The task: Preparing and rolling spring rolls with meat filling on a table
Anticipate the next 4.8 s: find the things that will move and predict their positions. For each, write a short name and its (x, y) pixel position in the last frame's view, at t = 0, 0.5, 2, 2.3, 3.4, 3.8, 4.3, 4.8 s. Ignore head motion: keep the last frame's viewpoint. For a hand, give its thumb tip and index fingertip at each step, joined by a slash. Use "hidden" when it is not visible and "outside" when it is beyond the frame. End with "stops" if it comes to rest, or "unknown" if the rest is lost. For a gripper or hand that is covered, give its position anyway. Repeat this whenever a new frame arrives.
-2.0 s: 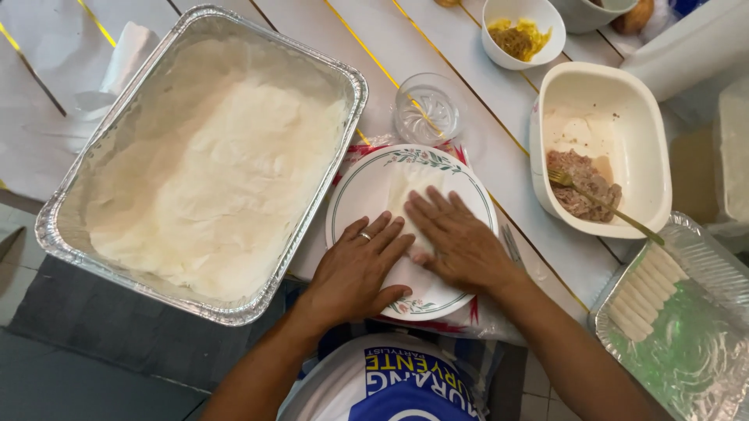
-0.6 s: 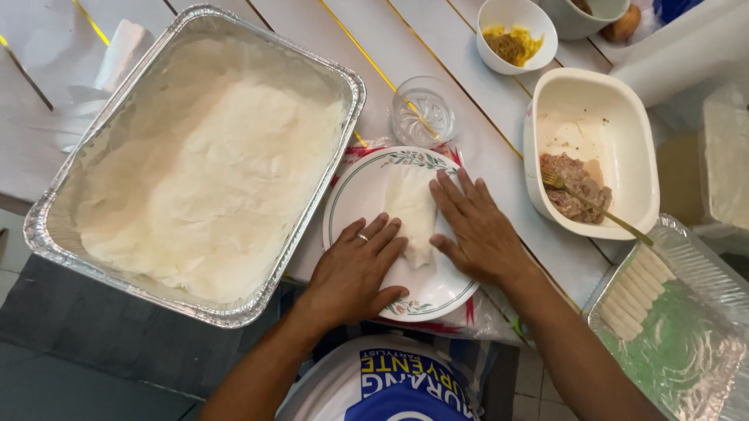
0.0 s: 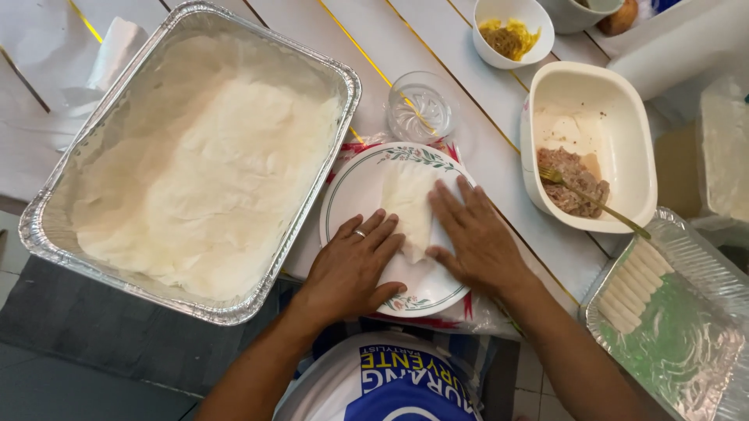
white spring roll wrapper with meat filling: (411, 209) (408, 210) (407, 213) (409, 211) (406, 214) (412, 211) (414, 221) (413, 227)
left hand: (405, 287)/(402, 239) (405, 287)/(403, 242) (392, 297)/(398, 220) (391, 297)/(398, 218) (394, 300)/(399, 225) (396, 295)/(405, 222) (402, 303)/(408, 230) (400, 309)/(407, 235)
right hand: (423, 251)/(427, 195) (415, 243)/(417, 191) (381, 270)/(391, 254) (386, 265)/(391, 253) (412, 163)/(424, 132) (419, 149)/(428, 122) (440, 155)/(432, 138) (468, 151)/(471, 146)

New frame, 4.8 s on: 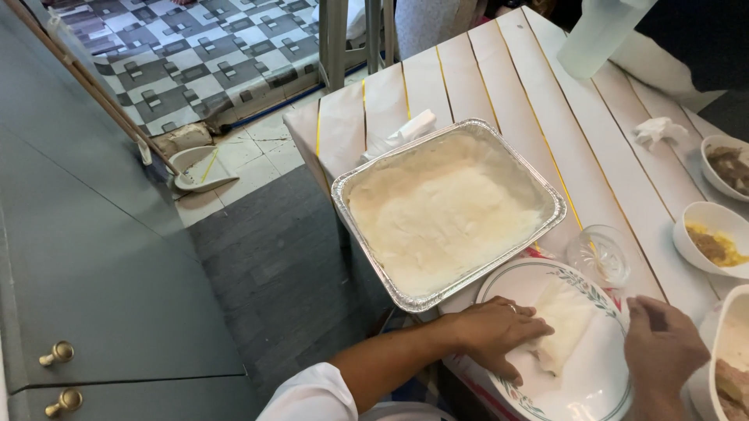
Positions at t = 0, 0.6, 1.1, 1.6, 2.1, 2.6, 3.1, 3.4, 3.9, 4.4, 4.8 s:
white spring roll wrapper with meat filling: (563, 326) (562, 327) (560, 322) (567, 323) (577, 312) stops
left hand: (516, 386)/(550, 331) (516, 384)/(549, 325) (514, 384)/(547, 320) (514, 388)/(556, 319) (523, 381)/(562, 317) (526, 378)/(559, 317) (528, 376)/(550, 337) (533, 364)/(555, 330) (538, 343)/(538, 337) (543, 334)/(544, 333) (542, 332)/(554, 326)
right hand: (637, 301)/(642, 298) (655, 331)/(658, 336) (625, 353)/(629, 344) (590, 362)/(599, 351) (533, 340)/(538, 335) (544, 355)/(564, 341) (557, 362)/(562, 348) (559, 362)/(560, 347) (562, 357)/(561, 346) (567, 353)/(564, 343) (572, 350)/(567, 343)

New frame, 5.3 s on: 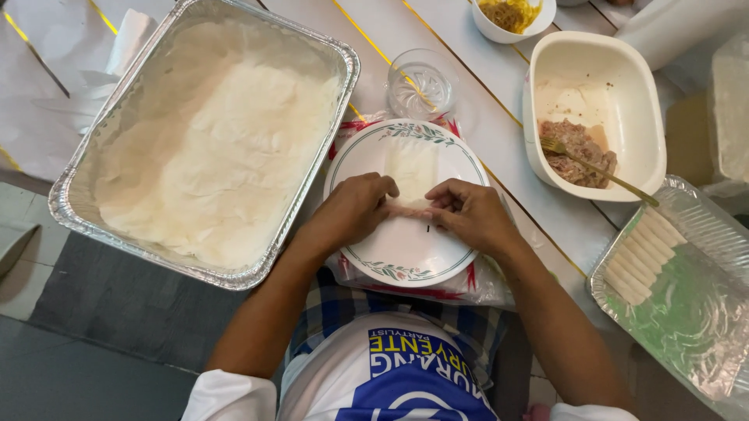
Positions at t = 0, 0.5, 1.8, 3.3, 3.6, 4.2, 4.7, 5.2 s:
left hand: (389, 208)/(393, 195) (387, 206)/(389, 199) (382, 208)/(383, 205) (388, 202)/(394, 204) (386, 196)/(392, 199) (384, 186)/(400, 188) (377, 199)/(392, 194) (382, 199)/(386, 198)
right hand: (429, 217)/(428, 200) (443, 210)/(440, 199) (430, 217)/(430, 200) (424, 211)/(419, 201) (425, 205)/(421, 199) (428, 194)/(418, 190) (428, 195)/(425, 195) (427, 202)/(424, 198)

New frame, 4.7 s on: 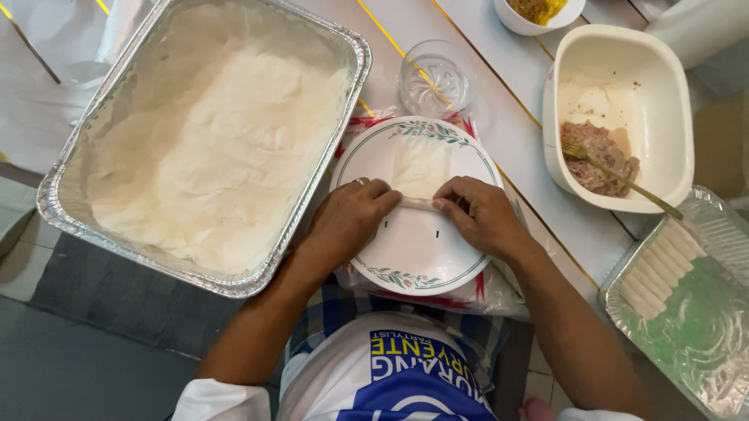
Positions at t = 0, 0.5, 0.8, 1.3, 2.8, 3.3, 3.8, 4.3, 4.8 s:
left hand: (386, 203)/(402, 199) (390, 204)/(395, 202) (390, 204)/(402, 200) (393, 200)/(411, 197) (399, 196)/(401, 194) (397, 197)/(402, 187) (402, 198)/(405, 195) (403, 190)/(405, 193) (404, 189)/(406, 190)
right hand: (440, 202)/(437, 201) (439, 209)/(435, 205) (438, 210)/(431, 201) (433, 210)/(429, 199) (432, 201)/(429, 194) (427, 203)/(424, 193) (428, 199)/(422, 191) (434, 202)/(433, 192) (437, 199)/(437, 189)

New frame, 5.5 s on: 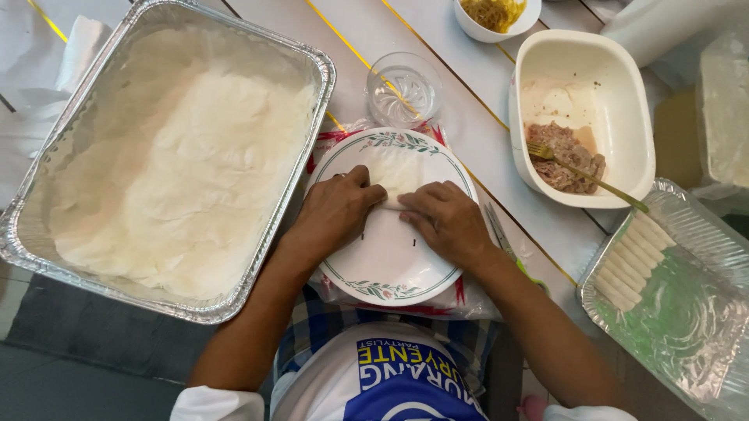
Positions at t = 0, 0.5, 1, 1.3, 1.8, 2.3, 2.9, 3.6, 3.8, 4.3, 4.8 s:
white spring roll wrapper with meat filling: (396, 184) (396, 183) (396, 181) (395, 179) (396, 180) (397, 177) (398, 176) (395, 170) stops
left hand: (376, 199)/(382, 200) (377, 204)/(380, 200) (377, 204)/(382, 195) (373, 198)/(378, 194) (374, 199)/(377, 194) (376, 194)/(379, 191) (376, 188)/(381, 185) (377, 187)/(378, 177) (376, 184)/(377, 179) stops
right hand: (405, 209)/(402, 199) (406, 212)/(403, 190) (408, 204)/(404, 195) (405, 204)/(404, 193) (411, 206)/(414, 180) (408, 200)/(411, 191) (407, 199)/(406, 173) (403, 189)/(403, 183) (402, 187)/(404, 181) (414, 183)/(410, 175) (409, 182)/(408, 171)

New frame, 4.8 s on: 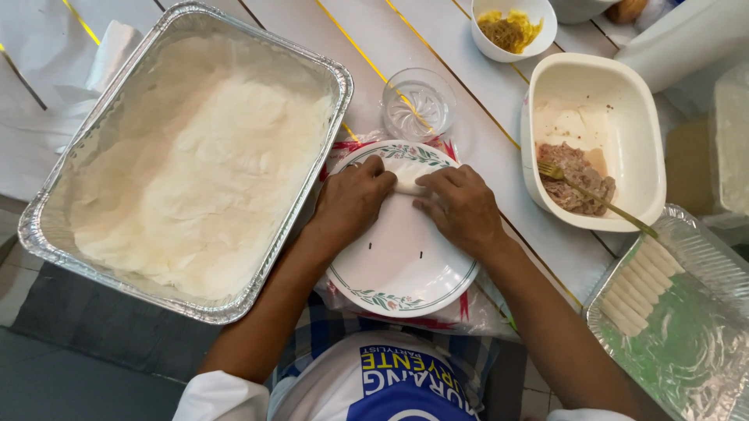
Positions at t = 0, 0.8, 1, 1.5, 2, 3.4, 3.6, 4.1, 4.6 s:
white spring roll wrapper with meat filling: (408, 178) (406, 173) (407, 172) (406, 170) (406, 169) (397, 204) (400, 220) (404, 261) (405, 292)
left hand: (389, 189)/(390, 187) (387, 183)/(387, 181) (388, 184)/(391, 175) (386, 177)/(389, 174) (388, 173)/(390, 169) (385, 207)/(389, 199) (391, 225)/(395, 210) (385, 262)/(395, 248) (393, 297)/(403, 277)
right hand: (421, 194)/(421, 184) (420, 186)/(418, 180) (421, 180)/(418, 175) (418, 176)/(417, 172) (419, 175)/(418, 169) (404, 209)/(408, 197) (410, 220)/(409, 217) (405, 283)/(407, 244) (410, 310)/(422, 270)

